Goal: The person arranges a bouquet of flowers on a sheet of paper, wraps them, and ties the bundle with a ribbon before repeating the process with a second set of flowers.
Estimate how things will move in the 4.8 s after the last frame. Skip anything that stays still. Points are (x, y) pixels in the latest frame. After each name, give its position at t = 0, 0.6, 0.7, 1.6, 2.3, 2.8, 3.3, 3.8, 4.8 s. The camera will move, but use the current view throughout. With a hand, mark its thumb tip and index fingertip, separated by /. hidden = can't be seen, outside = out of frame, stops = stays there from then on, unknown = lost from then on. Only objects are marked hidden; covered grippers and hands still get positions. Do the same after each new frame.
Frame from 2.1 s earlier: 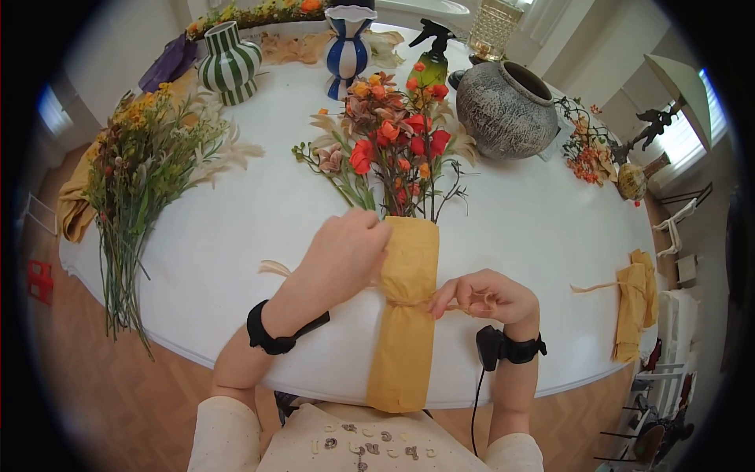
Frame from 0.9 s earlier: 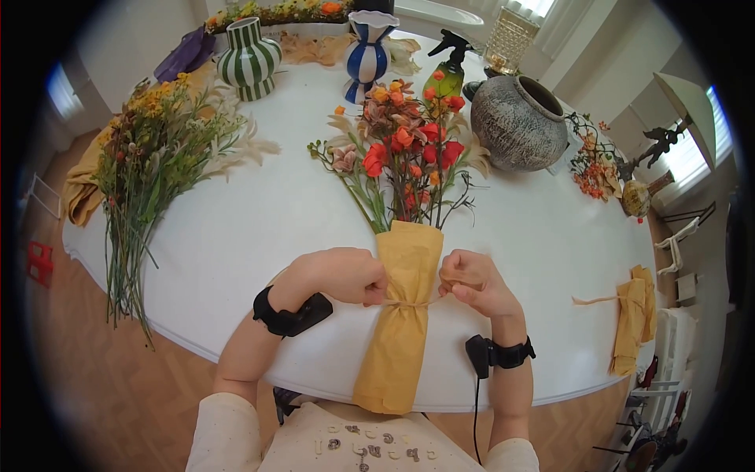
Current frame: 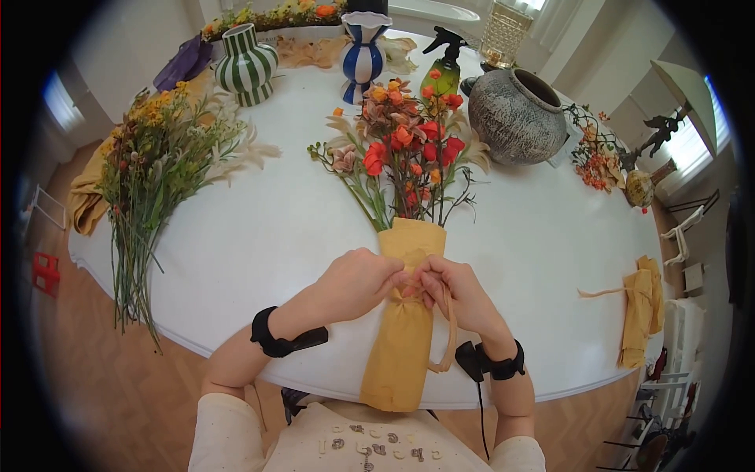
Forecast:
red and orange bouquet wrapped in yellow paper: (412, 241) (409, 248) (411, 248) (417, 243) (417, 244) (415, 244) (414, 240) (441, 241) (625, 268)
tan ribbon: (410, 294) (407, 315) (412, 315) (420, 289) (419, 294) (418, 303) (423, 289) (454, 318) (612, 312)
left hand: (403, 282)/(389, 280) (395, 316)/(389, 313) (406, 311)/(405, 304) (405, 284)/(426, 274) (399, 278)/(415, 269) (379, 287)/(385, 267) (398, 289)/(396, 267) (358, 260)/(371, 257) (356, 251)/(368, 253)
right hand: (421, 275)/(418, 280) (423, 323)/(413, 319) (428, 323)/(421, 318) (435, 284)/(433, 276) (436, 298)/(454, 300) (449, 309)/(455, 309) (394, 287)/(395, 260) (428, 308)/(427, 261) (607, 304)/(632, 280)

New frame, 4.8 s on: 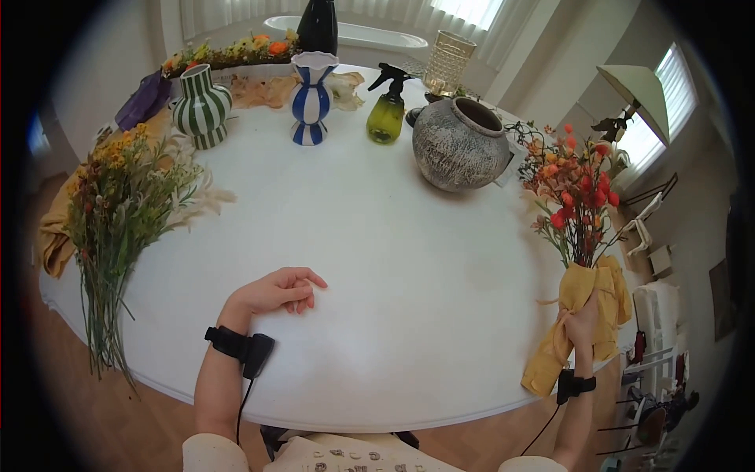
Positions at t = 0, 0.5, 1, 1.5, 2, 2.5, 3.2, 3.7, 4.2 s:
red and orange bouquet wrapped in yellow paper: (579, 271) (547, 273) stops
tan ribbon: (572, 314) (549, 311) stops
yellow wrapping paper sheet: (611, 301) (611, 301) (604, 299) (606, 305) (619, 282) (485, 239) (325, 266) (332, 269) (334, 268)
tan ribbon: (547, 302) (547, 302) (547, 302) (577, 291) (586, 286) (439, 324) (614, 264) (601, 282) (586, 302)
left hand: (312, 291)/(324, 292) (312, 287)/(323, 287) (303, 271)/(318, 270) (303, 264)/(319, 263) (304, 264)/(322, 264) (374, 268)/(409, 254) (265, 256)/(276, 245) (272, 261)/(249, 216) (266, 253)/(248, 219)
right hand: (565, 308)/(588, 282) (548, 300)/(549, 290) (596, 305)/(601, 289) (600, 284)/(607, 268) (629, 281)/(640, 266) (481, 284)/(480, 274) (650, 272)/(655, 265) (588, 261)/(588, 245) (408, 240)/(408, 231)

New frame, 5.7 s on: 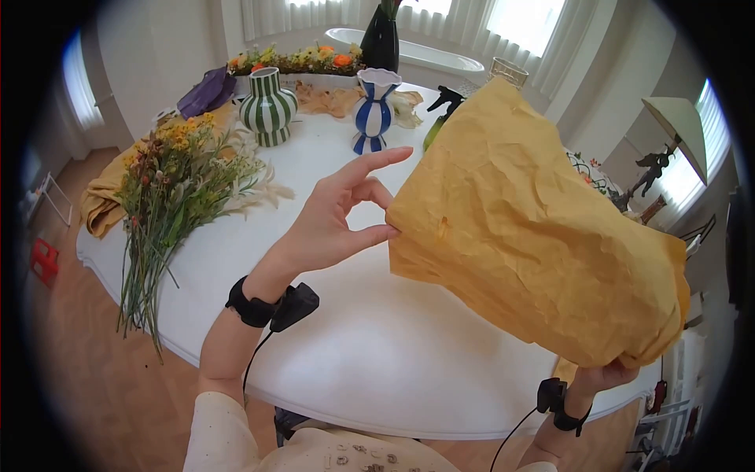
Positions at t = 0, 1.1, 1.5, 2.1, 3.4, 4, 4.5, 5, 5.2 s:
yellow wrapping paper sheet: (531, 230) (375, 314) (392, 323) (383, 328) stops
yellow flower stem: hidden hidden hidden hidden (365, 217) (408, 261) stops
left hand: (397, 231)/(412, 165) (294, 257)/(293, 227) (376, 316)/(411, 273) (272, 350)/(306, 285) (375, 282)/(371, 288) (408, 301)/(404, 307) (340, 260)/(328, 260) (161, 251)/(154, 244) (137, 219)/(139, 227)
right hand: (595, 341)/(609, 330) (476, 325)/(476, 305) (407, 330)/(412, 284) (439, 361)/(461, 316) unknown

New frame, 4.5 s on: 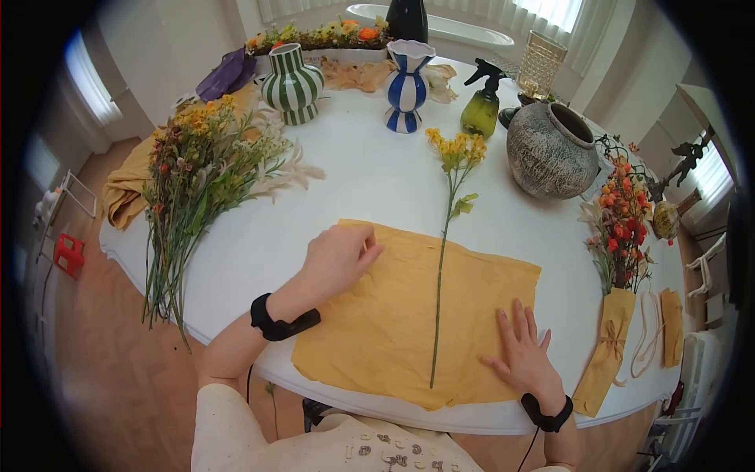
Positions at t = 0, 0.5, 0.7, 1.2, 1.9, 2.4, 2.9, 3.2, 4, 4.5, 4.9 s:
yellow flower stem: hidden hidden (158, 187) (191, 146) (536, 192) (473, 245) stops
yellow flower stem: hidden hidden hidden hidden hidden (233, 203) (235, 182) (316, 166) (495, 224) (455, 241) (449, 240)
forked dusty pink orchid stem: hidden hidden hidden (218, 216) (218, 216) (229, 215) (217, 174) (296, 179) (177, 208) (191, 201) (333, 202)
left hand: (376, 247)/(363, 247) (184, 240)/(177, 234) (157, 210)/(160, 218) (197, 171)/(201, 175) (351, 245)/(331, 236) (258, 238)/(256, 241) (250, 225)/(252, 216) (342, 248)/(339, 234) (184, 221)/(194, 208) (209, 231)/(224, 220) (379, 305)/(386, 293)
right hand: (483, 361)/(506, 314) (519, 363)/(532, 321) (522, 365)/(533, 327) (514, 364)/(522, 328) (464, 328)/(460, 342) (456, 323)/(456, 319) (466, 329)/(470, 321) (398, 326)/(398, 308) (463, 330)/(463, 343) (437, 351)/(452, 354) (428, 366)/(441, 358)

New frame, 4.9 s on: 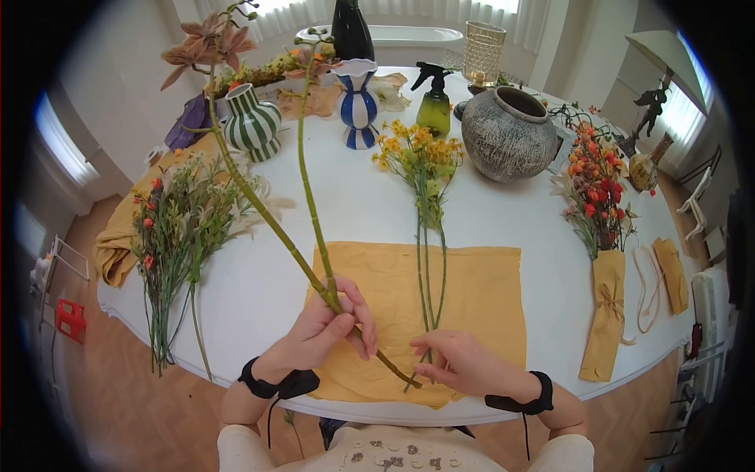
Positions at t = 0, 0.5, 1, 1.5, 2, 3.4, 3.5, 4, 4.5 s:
forked dusty pink orchid stem: (289, 230) (420, 235) (401, 252) (395, 247) stops
green sprig with tiny white flowers: hidden hidden hidden hidden hidden (206, 193) (201, 188) (194, 232) (289, 219)
left hand: (350, 313)/(356, 301) (435, 304)/(438, 292) (425, 306)/(406, 317) (198, 274)/(190, 268) (156, 281)/(156, 275) (247, 251)/(255, 252) (230, 245)/(238, 248) (213, 267)/(214, 272) (187, 279)/(182, 278)
right hand: (416, 363)/(428, 354) (420, 360)/(426, 360) (418, 363)/(437, 355) (445, 415)/(458, 402) (452, 406)/(461, 393) (455, 397)/(459, 385) (459, 397)/(463, 387) (457, 398)/(461, 385) (448, 399)/(449, 386)

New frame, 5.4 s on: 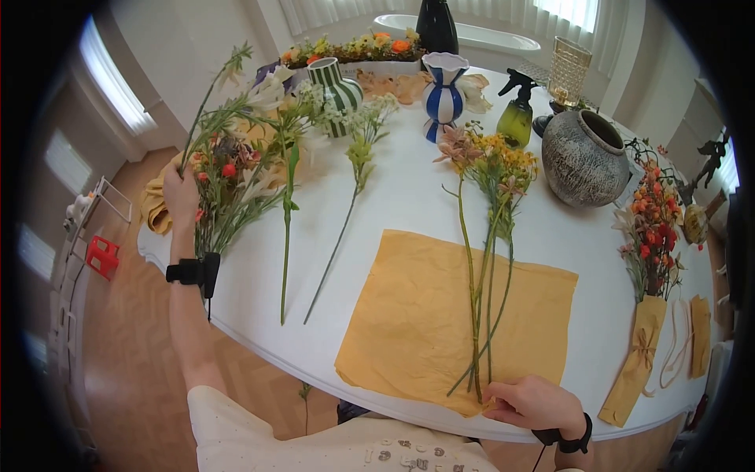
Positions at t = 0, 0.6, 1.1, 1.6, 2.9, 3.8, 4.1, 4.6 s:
leafy branching stem with cream blooms: (203, 130) (212, 124) (280, 168) (324, 196) (552, 248) (507, 250) stops
white flower stem with long broad leaves: (289, 195) (289, 195) (289, 195) (289, 195) (309, 246) (310, 192) (463, 201) (506, 235)
left hand: (190, 162)/(186, 170) (204, 168)/(206, 177) (291, 181)/(287, 193) (258, 200)/(250, 186) (304, 263)/(296, 265) (329, 197)/(334, 209) (480, 220)/(476, 228) (360, 224)/(356, 201)
right hand: (488, 417)/(491, 402) (480, 410)/(486, 395) (299, 285)/(324, 243) (339, 273)/(344, 276) (501, 354)/(514, 321) (452, 356)/(480, 321) (436, 360)/(433, 361) (495, 312)/(509, 296)

